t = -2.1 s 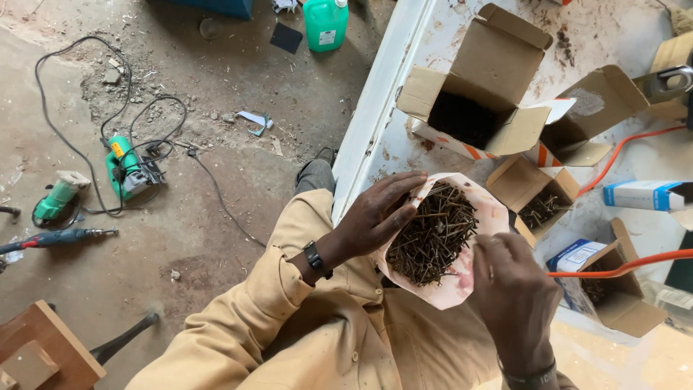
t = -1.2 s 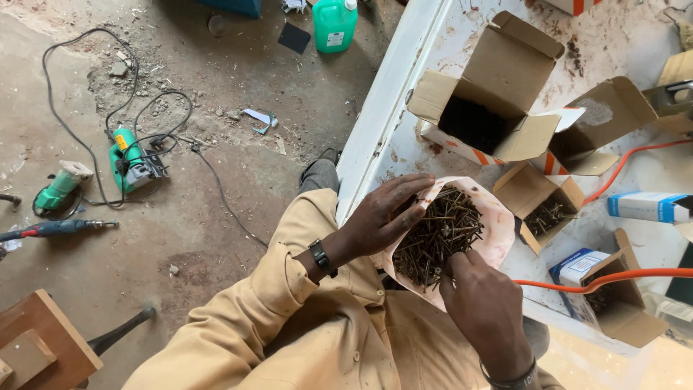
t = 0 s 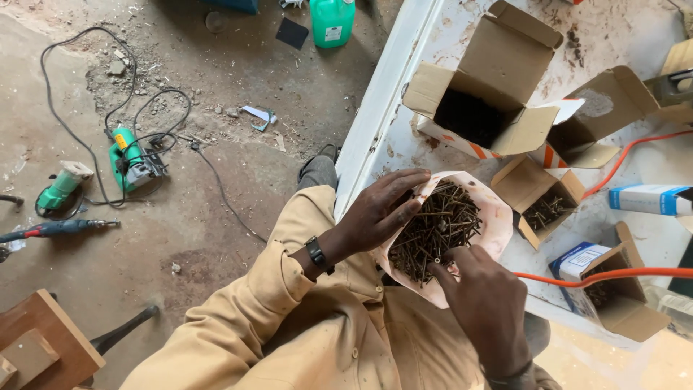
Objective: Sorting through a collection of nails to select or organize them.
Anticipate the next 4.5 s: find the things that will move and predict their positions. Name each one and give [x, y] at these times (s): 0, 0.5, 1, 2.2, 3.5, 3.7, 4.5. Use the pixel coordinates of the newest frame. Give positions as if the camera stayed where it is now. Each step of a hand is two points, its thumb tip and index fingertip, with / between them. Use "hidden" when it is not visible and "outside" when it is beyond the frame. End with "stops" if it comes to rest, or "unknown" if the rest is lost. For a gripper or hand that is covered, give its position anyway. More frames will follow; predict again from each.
small handful of nails: [477, 269] [466, 260] hidden [475, 265] hidden hidden hidden
right hand: [427, 270]/[450, 262] [447, 261]/[448, 257] [420, 263]/[442, 257] [485, 254]/[475, 249] [422, 256]/[428, 238] [426, 250]/[434, 255] [546, 235]/[551, 235]

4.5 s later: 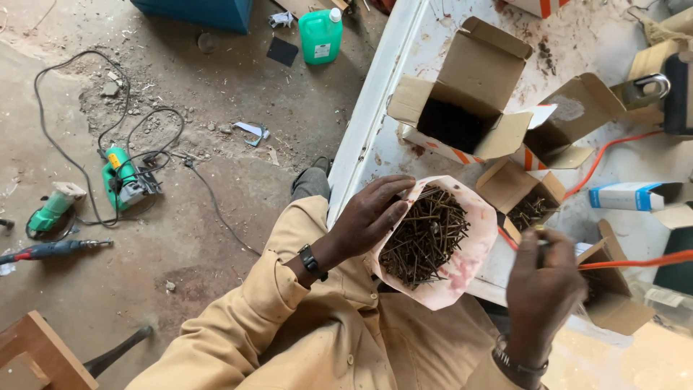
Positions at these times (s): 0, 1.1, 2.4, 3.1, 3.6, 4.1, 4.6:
pinkish-white plastic tub of nails: [434, 242] [456, 243] [456, 243] [456, 243] [456, 243] [456, 243] [445, 244]
small handful of nails: hidden hidden [477, 320] [423, 354] [619, 295] hidden hidden
left hand: [403, 205]/[413, 183] [441, 296]/[461, 280] [447, 274]/[446, 270] [441, 259]/[437, 261] [439, 258]/[436, 259] [448, 262]/[458, 229] [432, 214]/[450, 183]
right hand: [532, 233]/[537, 232] [439, 288]/[442, 308] [498, 297]/[482, 279] [423, 327]/[410, 327] [642, 293]/[624, 272] [518, 340]/[511, 325] [451, 287]/[449, 270]

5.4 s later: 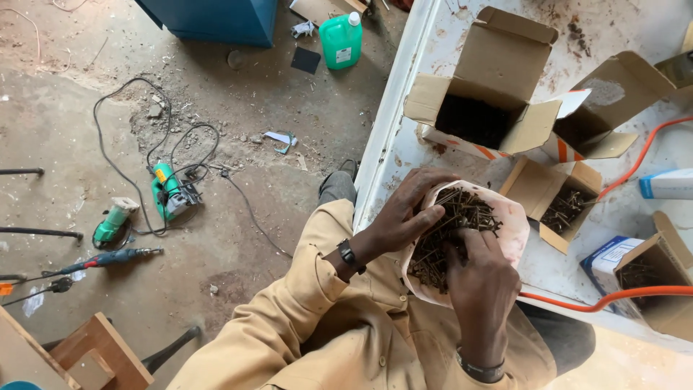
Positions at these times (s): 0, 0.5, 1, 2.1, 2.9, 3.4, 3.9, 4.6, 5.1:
pinkish-white plastic tub of nails: [465, 241] [465, 250] [465, 248] [466, 251] [470, 257] [474, 253] [473, 247] [476, 260] [476, 258]
small handful of nails: hidden [495, 260] hidden hidden [502, 281] [497, 289] hidden hidden hidden
left hand: [442, 206]/[457, 178] [444, 205]/[457, 185] [444, 203]/[452, 187] [446, 202]/[454, 188] [451, 205]/[459, 191] [450, 200]/[462, 188] [447, 195]/[459, 183] [448, 202]/[461, 194] [451, 200]/[461, 192]
right hand: [448, 243]/[458, 233] [498, 260]/[500, 240] [435, 244]/[448, 245] [445, 250]/[447, 249] [502, 273]/[499, 238] [495, 293]/[489, 288] [497, 269]/[474, 264] [456, 321]/[457, 306] [456, 316]/[459, 306]

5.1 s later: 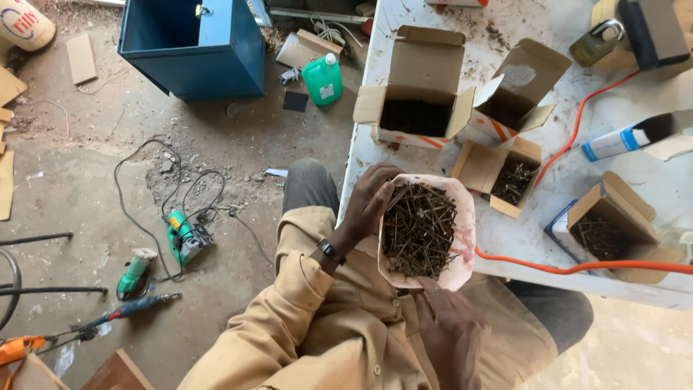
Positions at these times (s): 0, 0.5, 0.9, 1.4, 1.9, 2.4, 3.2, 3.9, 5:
pinkish-white plastic tub of nails: [427, 232] [426, 230] [425, 229] [420, 239] [411, 235] [414, 237] stops
left hand: [390, 181]/[403, 176] [398, 191]/[413, 172] [376, 246]/[365, 214] [393, 286]/[383, 247] [379, 291]/[382, 248] [392, 299]/[371, 239] [357, 263]/[355, 203] [383, 199]/[396, 175] [382, 196]/[395, 172]
right hand: [420, 289]/[421, 279] [413, 288]/[411, 280] [403, 285]/[412, 277] [417, 272]/[417, 260] [407, 252]/[405, 224] [411, 222]/[417, 195] [399, 272]/[398, 269] [408, 222]/[409, 200] [423, 222]/[417, 213]

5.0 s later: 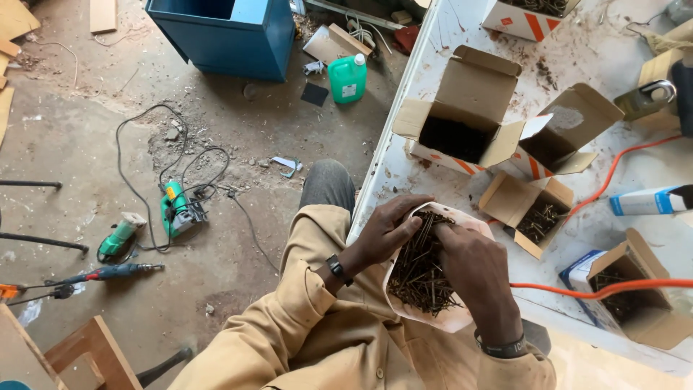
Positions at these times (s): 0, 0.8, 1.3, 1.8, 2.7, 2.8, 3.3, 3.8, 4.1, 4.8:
right hand: [448, 248]/[443, 238] [442, 242]/[450, 234] [469, 249]/[465, 244] [431, 243]/[442, 242] [423, 253]/[421, 245] [424, 248]/[423, 234] [451, 238]/[453, 236] [419, 252]/[404, 242] [444, 247]/[443, 241] [420, 237]/[432, 231]

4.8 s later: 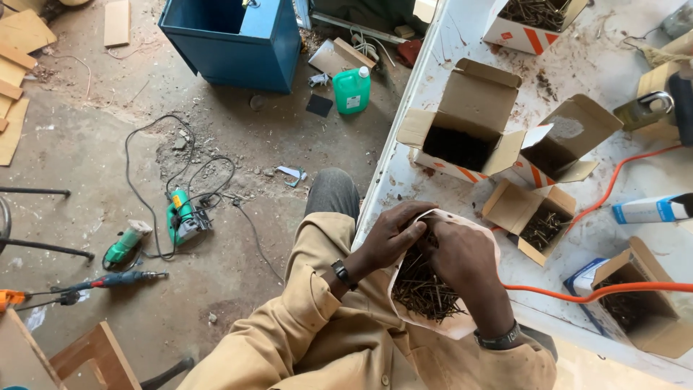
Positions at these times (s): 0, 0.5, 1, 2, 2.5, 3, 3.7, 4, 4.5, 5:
small handful of nails: hidden hidden hidden hidden [464, 264] [478, 266] [472, 273] [471, 275] [478, 278] [473, 297]
small brass fitting: hidden hidden hidden [432, 235] [455, 247] [461, 248] [456, 251] [455, 254] [451, 259] [445, 250]
left hand: [423, 222]/[436, 203] [423, 222]/[437, 202] [422, 224]/[436, 205] [422, 221]/[436, 202] [423, 231]/[436, 206] [455, 259]/[457, 243] [455, 265]/[452, 267] [456, 269]/[451, 274] [451, 273]/[442, 276] [446, 267]/[435, 270]
right hand: [424, 244]/[436, 238] [435, 250]/[441, 243] [437, 241]/[439, 243] [434, 246]/[437, 233] [448, 256]/[440, 252] [454, 254]/[447, 247] [464, 256]/[450, 247] [469, 255]/[452, 247] [488, 262]/[473, 254] [484, 272]/[468, 267]

